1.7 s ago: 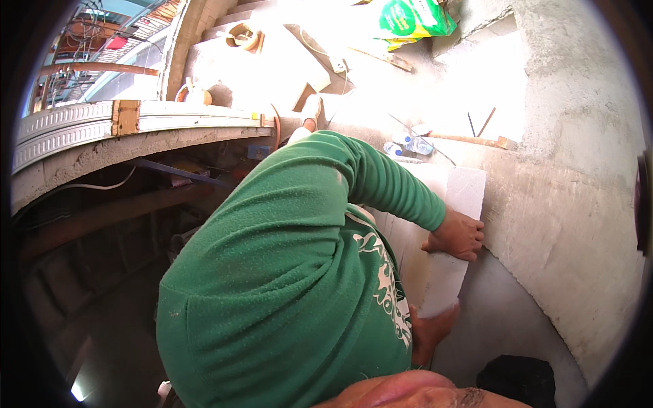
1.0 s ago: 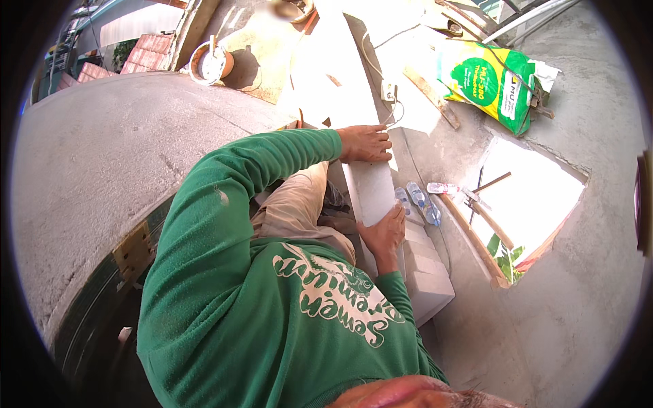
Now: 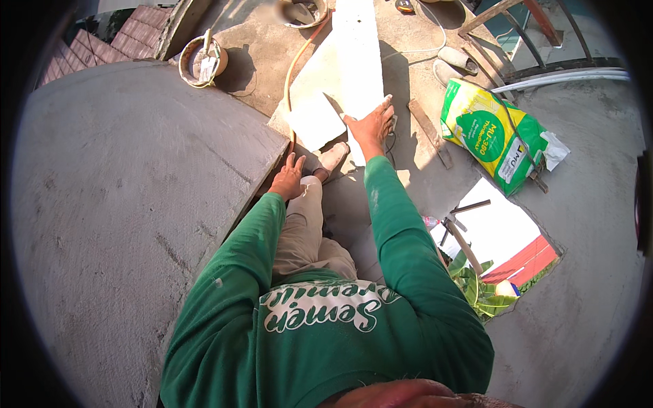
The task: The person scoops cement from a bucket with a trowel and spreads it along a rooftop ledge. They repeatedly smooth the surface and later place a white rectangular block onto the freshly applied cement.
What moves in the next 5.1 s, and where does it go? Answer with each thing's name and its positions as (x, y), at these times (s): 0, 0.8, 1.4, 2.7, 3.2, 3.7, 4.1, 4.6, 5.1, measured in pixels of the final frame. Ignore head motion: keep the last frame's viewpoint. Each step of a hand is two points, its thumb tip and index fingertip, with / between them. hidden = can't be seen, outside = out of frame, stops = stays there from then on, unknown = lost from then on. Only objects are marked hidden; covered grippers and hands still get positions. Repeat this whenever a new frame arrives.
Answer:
white rectangular block: (360, 76) (366, 92) stops
white rectangular block: (393, 311) (393, 311) (378, 314) (392, 337) (396, 336) (402, 322) (412, 322) (432, 229) (450, 110)
left hand: (304, 189)/(303, 155) (367, 241)/(368, 221) (417, 289)/(407, 271) (421, 322)/(427, 302) (414, 327)/(416, 309) (273, 220)/(258, 213) (161, 205)/(172, 190) (198, 214)/(208, 200) (227, 209)/(240, 194)
right hand: (347, 116)/(393, 99) (342, 322)/(338, 317) (336, 342)/(336, 332) (373, 348)/(390, 360) (370, 344)/(398, 347) (369, 344)/(394, 345) (380, 353)/(404, 344) (412, 293)/(444, 272) (457, 199)/(504, 153)

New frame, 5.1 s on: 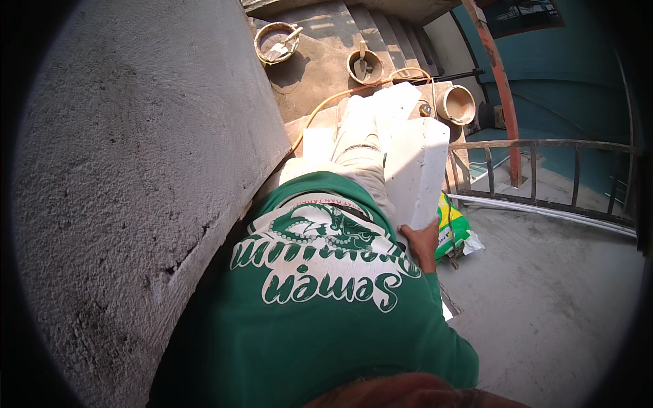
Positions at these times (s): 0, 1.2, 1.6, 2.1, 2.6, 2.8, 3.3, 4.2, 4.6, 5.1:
white rectangular block: (416, 182) (441, 21) outside outside outside outside outside outside outside outside
left hand: (247, 158)/(256, 156) (347, 49)/(335, 57) (300, 15)/(287, 20) (277, 4)/(273, 5) outside outside outside outside outside outside
right hand: (401, 228)/(438, 216) (465, 56)/(479, 39) (444, 16)/(455, 9) outside outside outside outside outside outside outside

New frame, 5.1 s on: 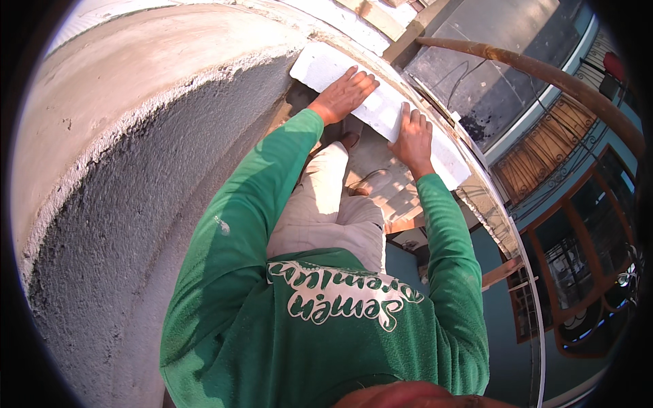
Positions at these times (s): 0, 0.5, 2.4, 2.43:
white rectangular block: (384, 107) (383, 107) (394, 123) (394, 123)
left hand: (357, 95)/(377, 82) (358, 92)/(376, 80) (333, 98)/(365, 78) (333, 98)/(365, 78)
right hand: (394, 143)/(407, 104) (392, 140)/(405, 103) (453, 164)/(440, 163) (453, 164)/(440, 163)

